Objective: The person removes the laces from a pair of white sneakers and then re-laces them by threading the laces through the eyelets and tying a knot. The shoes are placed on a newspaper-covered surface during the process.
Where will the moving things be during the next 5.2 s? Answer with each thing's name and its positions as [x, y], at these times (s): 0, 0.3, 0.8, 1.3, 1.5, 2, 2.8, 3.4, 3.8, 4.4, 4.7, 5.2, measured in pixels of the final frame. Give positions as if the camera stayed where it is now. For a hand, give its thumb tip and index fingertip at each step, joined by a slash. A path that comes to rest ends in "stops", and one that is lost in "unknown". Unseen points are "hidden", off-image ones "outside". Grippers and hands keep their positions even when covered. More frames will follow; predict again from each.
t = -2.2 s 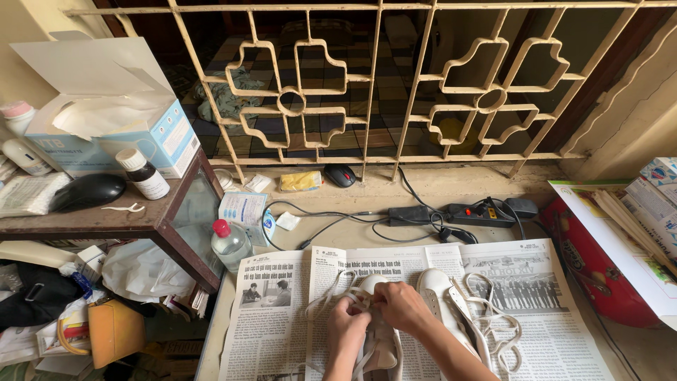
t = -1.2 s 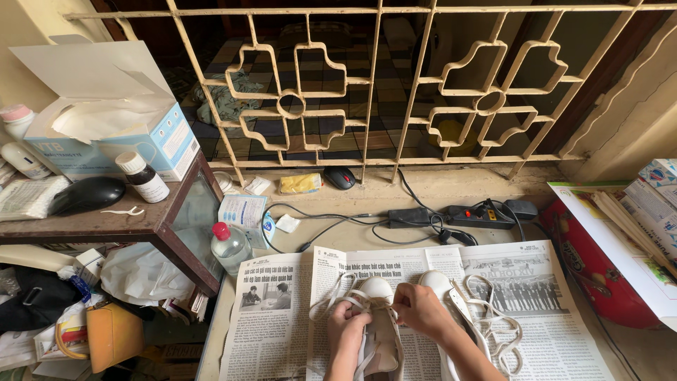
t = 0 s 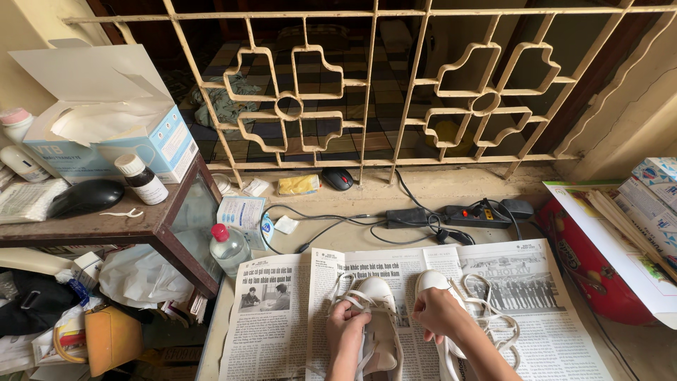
right hand: [417, 315]/[420, 319] [410, 313]/[412, 318] [374, 312]/[378, 302] [368, 307]/[379, 305] [374, 305]/[383, 306] [388, 310]/[397, 313] [403, 310]/[410, 316] [368, 308]/[379, 309] [373, 308]/[381, 308] [386, 308]/[392, 314] [396, 308]/[403, 315] [402, 314]/[409, 321]

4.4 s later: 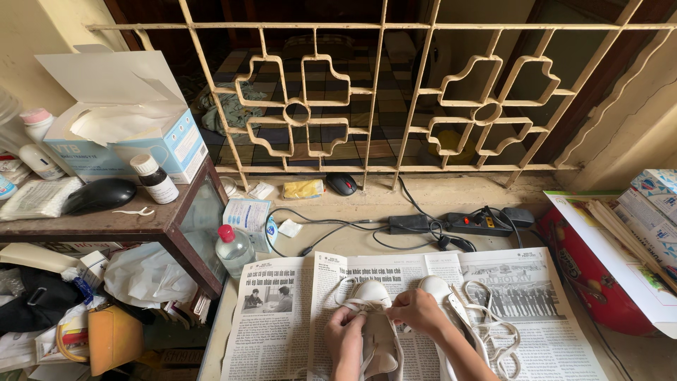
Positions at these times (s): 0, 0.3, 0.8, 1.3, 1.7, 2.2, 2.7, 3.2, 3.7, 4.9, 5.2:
right hand: [387, 310]/[393, 317] [398, 311]/[404, 318] [404, 317]/[410, 324] [381, 312]/[392, 318] [373, 312]/[383, 310] [386, 311]/[392, 320] [400, 314]/[408, 325] [398, 323]/[407, 330] [376, 318]/[385, 317] [394, 314]/[401, 321] [406, 318]/[411, 324]

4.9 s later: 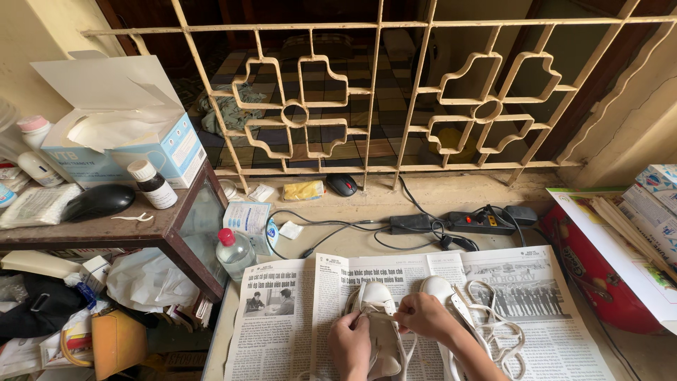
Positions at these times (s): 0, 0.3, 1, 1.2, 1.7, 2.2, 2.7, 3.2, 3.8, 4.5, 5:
right hand: [396, 315]/[403, 322] [408, 319]/[413, 325] [412, 319]/[416, 327] [398, 308]/[405, 326] [384, 311]/[394, 320] [373, 308]/[381, 305] [380, 310]/[384, 314] [394, 316]/[396, 322] [391, 314]/[397, 328] [378, 313]/[381, 313] [389, 314]/[389, 321]

